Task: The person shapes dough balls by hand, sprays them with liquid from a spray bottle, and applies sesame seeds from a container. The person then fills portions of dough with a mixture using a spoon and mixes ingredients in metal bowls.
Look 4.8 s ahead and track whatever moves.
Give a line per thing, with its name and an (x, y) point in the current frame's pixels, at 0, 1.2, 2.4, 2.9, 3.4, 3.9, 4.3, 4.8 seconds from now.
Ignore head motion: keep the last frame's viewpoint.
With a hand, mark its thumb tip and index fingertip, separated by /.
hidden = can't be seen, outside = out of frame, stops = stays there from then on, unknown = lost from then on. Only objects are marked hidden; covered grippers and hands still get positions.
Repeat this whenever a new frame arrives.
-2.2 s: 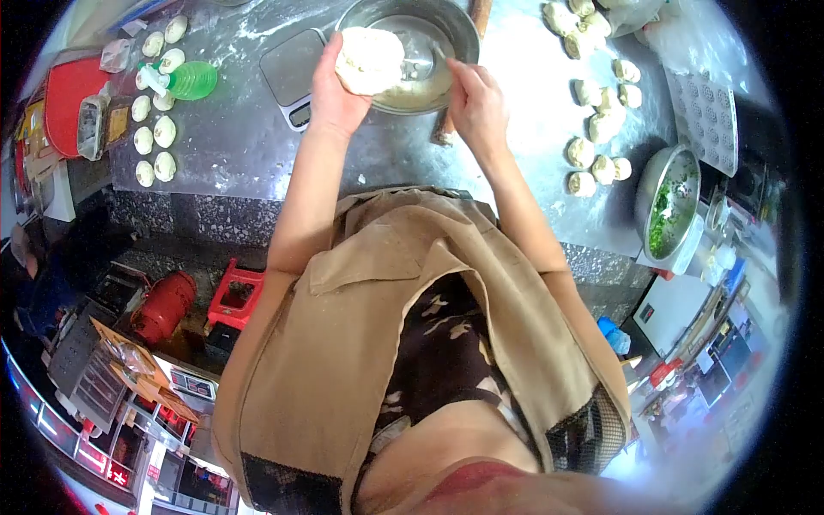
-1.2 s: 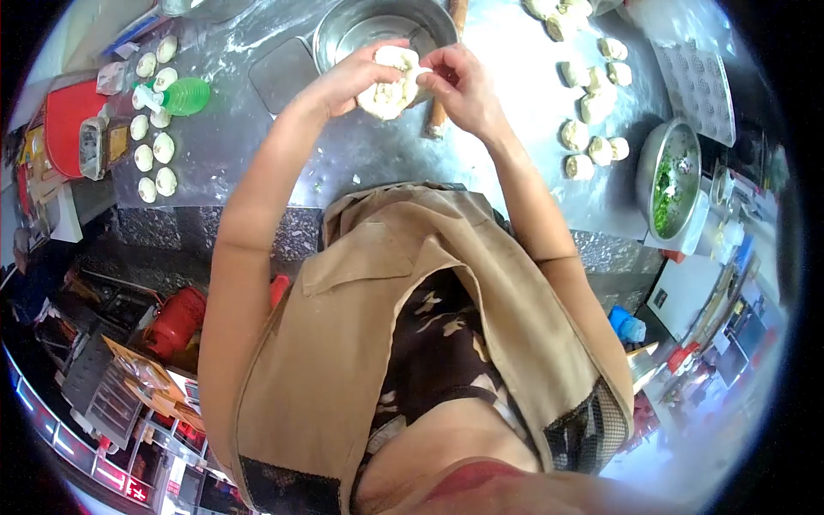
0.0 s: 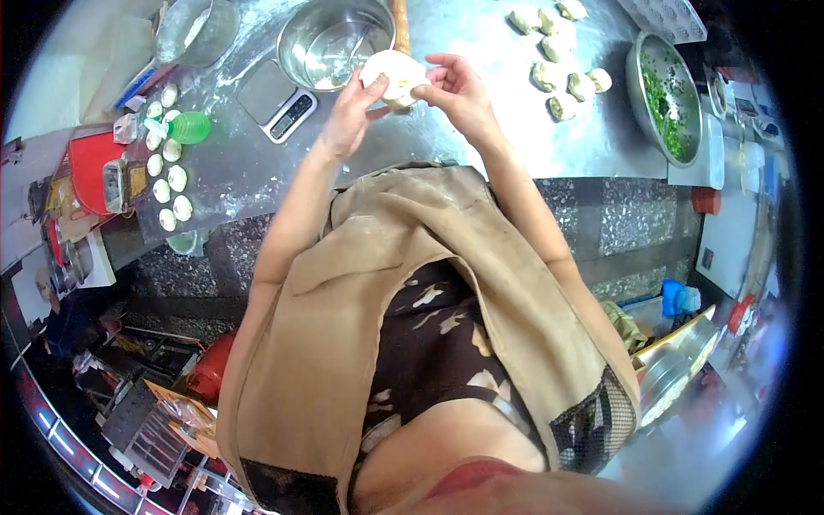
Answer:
white dough piece: (393, 77) (387, 83) (367, 116) (352, 122) (357, 127) (353, 116) (364, 119) (356, 131)
left hand: (389, 79)/(389, 66) (380, 79)/(394, 56) (361, 85)/(383, 93) (340, 115)/(362, 101) (370, 123)/(357, 111) (365, 116)/(349, 98) (370, 118)/(369, 102) (348, 107)/(350, 104)
right hand: (419, 85)/(426, 76) (405, 84)/(399, 75) (389, 114)/(380, 104) (359, 130)/(351, 115) (361, 149)/(357, 149) (416, 93)/(410, 94) (414, 81)/(408, 84) (527, 17)/(533, 9)

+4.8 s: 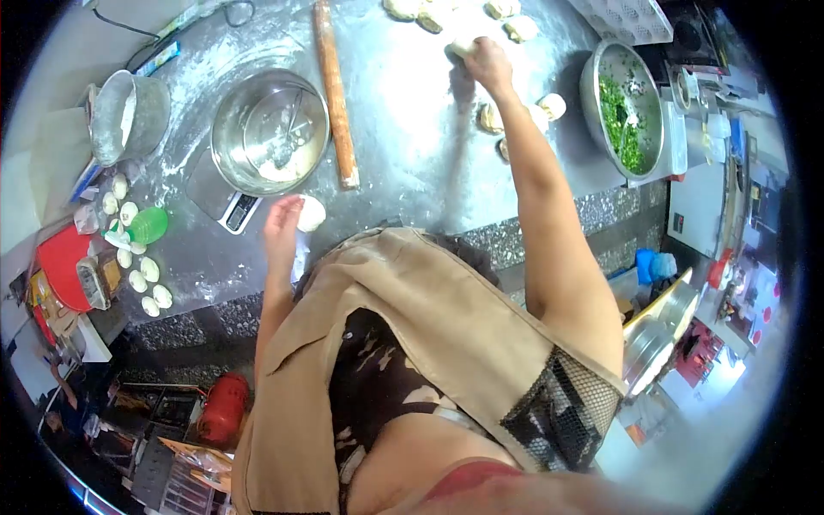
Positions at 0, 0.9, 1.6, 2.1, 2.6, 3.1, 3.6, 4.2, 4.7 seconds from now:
white dough piece: (463, 50) (343, 159) (312, 165) (427, 128) (419, 147) hidden hidden hidden hidden
large steel mixing bowl: (269, 133) (269, 133) (269, 133) (269, 133) (324, 88) (617, 295) (650, 334) (640, 370) (623, 382)
metal spoon: (291, 125) (291, 125) (291, 125) (291, 125) (291, 125) (291, 125) (634, 320) (633, 357) (624, 379)
left hand: (296, 206)/(297, 199) (321, 180)/(324, 145) (289, 204)/(279, 151) (293, 185)/(316, 188) (306, 151)/(310, 146) (590, 293)/(591, 282) (650, 314)/(647, 311) (645, 353)/(641, 351) (628, 367)/(623, 365)
right hand: (471, 56)/(477, 43) (366, 164)/(347, 148) (326, 209)/(329, 177) (437, 141)/(447, 126) (491, 272)/(491, 264) (631, 344)/(633, 343) (627, 325)/(627, 322) (633, 354)/(633, 353) (623, 378)/(622, 379)

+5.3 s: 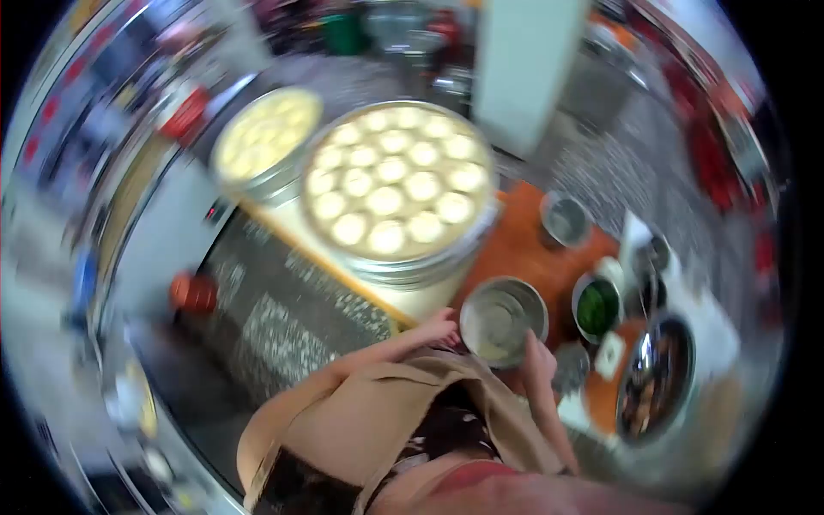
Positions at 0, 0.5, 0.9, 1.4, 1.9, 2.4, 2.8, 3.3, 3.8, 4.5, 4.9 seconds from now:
large steel mixing bowl: (502, 322) (520, 323) (524, 316) (364, 294) (179, 261) (142, 188) (156, 137) (194, 85) (266, 27) (373, 19) (451, 36)
metal spoon: (501, 321) (508, 324) (514, 327) (317, 304) (198, 276) (151, 180) (163, 137) (210, 82) (284, 27) (370, 20) (446, 24)
left hand: (457, 324)/(459, 317) (471, 327)/(475, 320) (454, 327)/(461, 322) (361, 321)/(373, 306) (205, 292)/(213, 294) (153, 220)/(157, 221) (159, 164)/(164, 164) (195, 107)/(198, 105) (261, 46)/(264, 48) (372, 28)/(373, 34) (442, 42)/(445, 50)
right hand: (527, 348)/(527, 339) (527, 351)/(528, 350) (522, 342)/(523, 340) (373, 307)/(374, 303) (205, 277)/(205, 274) (155, 179)/(155, 178) (166, 137)/(167, 136) (211, 83)/(212, 82) (284, 29)/(286, 29) (361, 23)/(363, 22) (439, 27)/(443, 26)

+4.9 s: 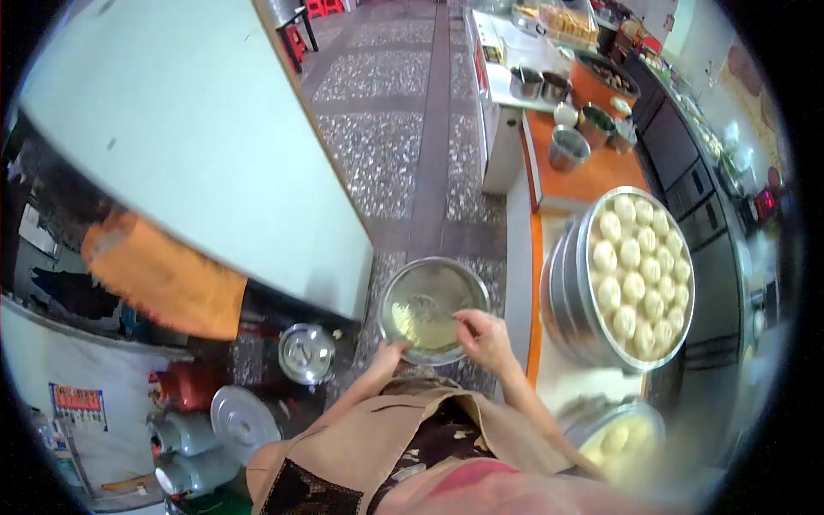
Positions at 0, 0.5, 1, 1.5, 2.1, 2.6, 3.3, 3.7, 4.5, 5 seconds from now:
large steel mixing bowl: (434, 310) (429, 110) (353, 65) (268, 77) (236, 102) (239, 121) (229, 123) (211, 103) stops
metal spoon: (439, 318) (436, 99) (360, 43) (272, 47) (209, 91) (196, 120) (192, 108) (189, 102) (199, 99) (198, 94)
small steel pot of white granules: hidden hidden hidden (210, 118) (210, 118) (210, 118) (205, 100) (193, 96) (200, 95) (199, 92)
left hand: (407, 343)/(407, 338) (411, 124)/(416, 128) (346, 68)/(349, 71) (269, 75)/(272, 78) (243, 89)/(246, 95) (246, 105)/(248, 108) (237, 108)/(239, 111) (196, 97)/(189, 103) stops
right hand: (461, 325)/(460, 317) (450, 105)/(448, 99) (372, 40)/(372, 39) (278, 47)/(278, 47) (212, 87)/(213, 88) (198, 114)/(198, 117) (206, 97)/(209, 99) (191, 97)/(190, 99) (192, 99)/(191, 97) (190, 94)/(189, 92)

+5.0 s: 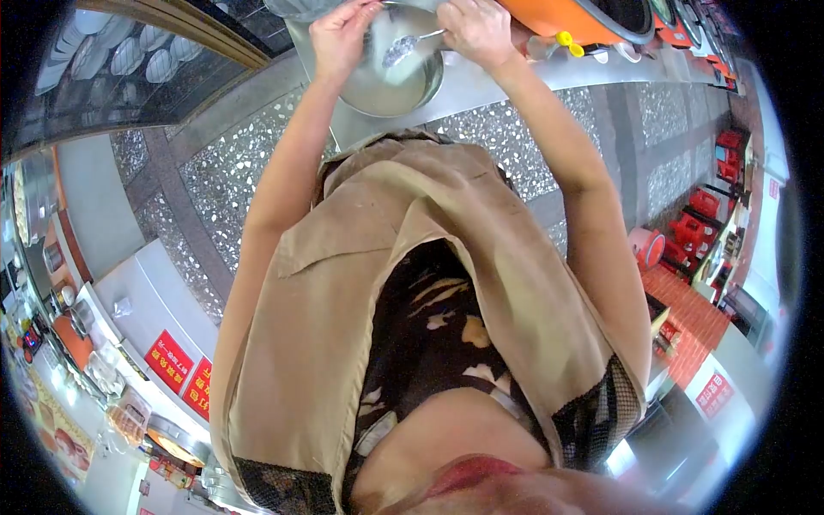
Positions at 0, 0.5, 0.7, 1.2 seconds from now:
large steel mixing bowl: (389, 81) (389, 81) (389, 81) (366, 79)
metal spoon: (412, 44) (444, 15) stops
small steel pot of white granules: (397, 41) (433, 26) (457, 21) (504, 99)
left hand: (376, 7)/outside outside outside (345, 125)/(346, 117)
right hand: (444, 18)/(453, 19) (463, 22)/(470, 23) (497, 38)/(498, 42) (525, 123)/(526, 126)

